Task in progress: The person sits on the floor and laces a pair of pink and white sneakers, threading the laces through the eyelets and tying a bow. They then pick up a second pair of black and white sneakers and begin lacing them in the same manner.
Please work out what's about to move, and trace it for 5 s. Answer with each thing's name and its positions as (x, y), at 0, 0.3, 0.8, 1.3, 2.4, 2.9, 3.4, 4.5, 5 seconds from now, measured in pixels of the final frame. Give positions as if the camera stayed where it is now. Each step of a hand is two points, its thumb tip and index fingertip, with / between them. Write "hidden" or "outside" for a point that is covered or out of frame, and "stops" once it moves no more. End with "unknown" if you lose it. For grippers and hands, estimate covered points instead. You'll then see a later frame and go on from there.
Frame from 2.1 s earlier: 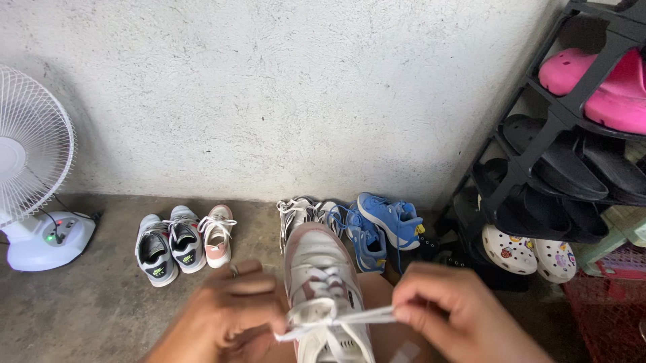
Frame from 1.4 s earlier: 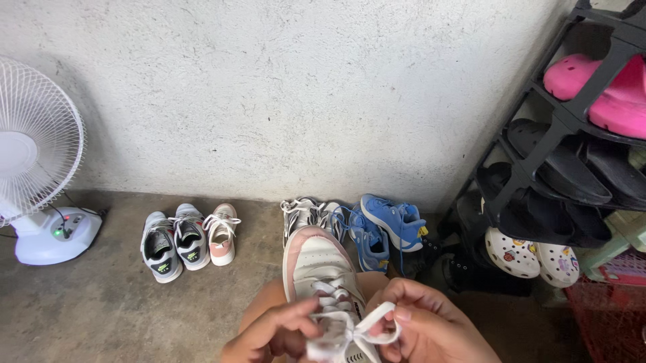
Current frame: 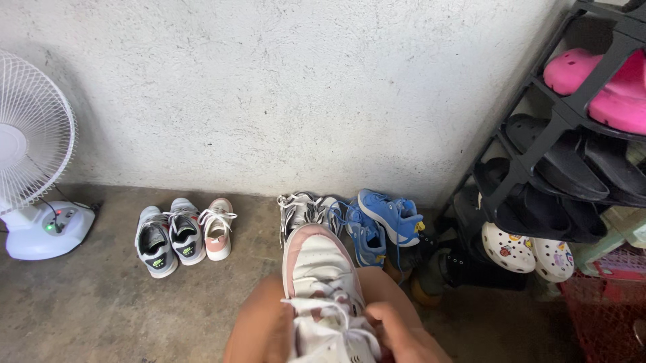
pink and white sneaker: (326, 300) (299, 238) (259, 195) (270, 199) (229, 215) stops
black and white sneaker: (296, 213) (296, 213) (296, 213) (296, 213) (273, 223) (272, 220) (285, 223) (313, 227) (313, 227)
white shoelace: hidden hidden hidden hidden (269, 194) (259, 168) (275, 177) (309, 171) (295, 162)
left hand: (282, 284)/(286, 271) (310, 303)/(305, 241) (277, 247)/(255, 232) (251, 209)/(226, 188) (250, 203)/(220, 215) (269, 217)/(234, 199) (276, 224)/(260, 209) (301, 175)/(303, 170) (274, 163)/(280, 167)
right hand: (370, 342)/(364, 306) (341, 260)/(338, 231) (297, 228)/(293, 216) (283, 222)/(290, 218) (288, 266)/(285, 257) (304, 188)/(308, 178) (293, 176)/(297, 172) (328, 157)/(323, 154) (348, 158)/(362, 133)

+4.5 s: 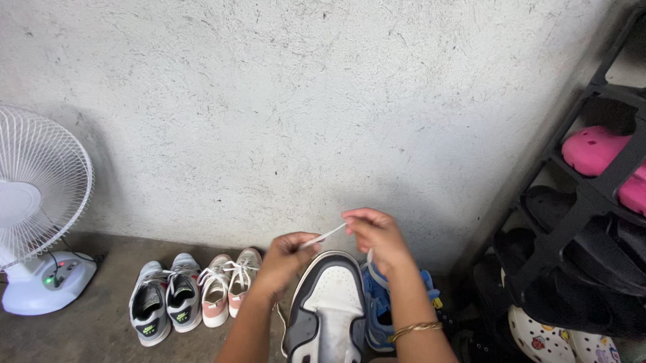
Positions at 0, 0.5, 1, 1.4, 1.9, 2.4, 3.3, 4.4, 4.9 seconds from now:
black and white sneaker: (329, 313) (329, 313) (329, 313) (329, 313) (329, 313) (327, 322) (310, 327) (247, 290) (312, 291)
white shoelace: (328, 234) (313, 223) (336, 213) (342, 238) (384, 205) (359, 283) hidden (305, 317) (334, 206)
left hand: (320, 239)/(322, 233) (291, 224)/(297, 227) (294, 226)/(299, 224) (261, 241)/(261, 234) (319, 238)/(310, 223) (324, 302)/(334, 263) (302, 295)/(319, 263) (240, 305)/(243, 277) (301, 222)/(308, 227)
right hand: (349, 221)/(344, 216) (369, 220)/(385, 194) (387, 200)/(379, 196) (439, 219)/(444, 203) (399, 197)/(402, 188) (375, 294)/(357, 275) (365, 272)/(361, 260) (304, 307)/(304, 311) (365, 193)/(363, 186)

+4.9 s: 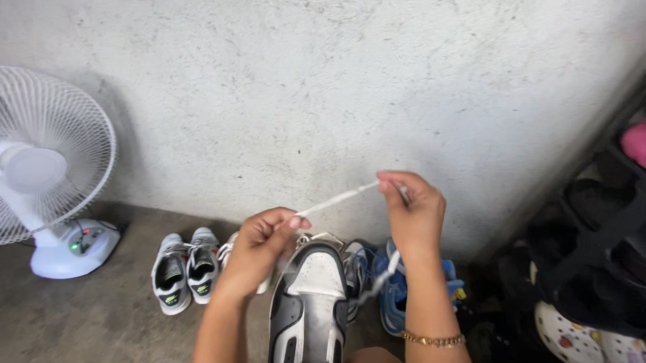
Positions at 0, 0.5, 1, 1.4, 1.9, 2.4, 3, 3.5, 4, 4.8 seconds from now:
black and white sneaker: (311, 308) (311, 308) (311, 308) (311, 308) (311, 308) outside outside outside outside (303, 361)
white shoelace: (341, 198) (315, 230) (345, 243) (351, 253) (344, 255) (367, 297) (373, 309) (366, 308) (348, 295) (323, 303)
left hand: (302, 216)/(311, 222) (325, 227)/(319, 233) (347, 232)/(341, 243) (342, 248)/(335, 260) (329, 247)/(319, 250) (349, 320)/(353, 304) (353, 320)/(355, 302) (347, 314)/(349, 299) (336, 297)/(333, 289) (308, 311)/(283, 295)
right hand: (377, 182)/(376, 174) (321, 246)/(312, 222) (347, 246)/(347, 248) (344, 263)/(341, 261) (327, 263)/(327, 255) (371, 301)/(375, 301) (378, 310)/(386, 307) (364, 313)/(376, 315) (350, 311)/(358, 294) (322, 314)/(321, 309)

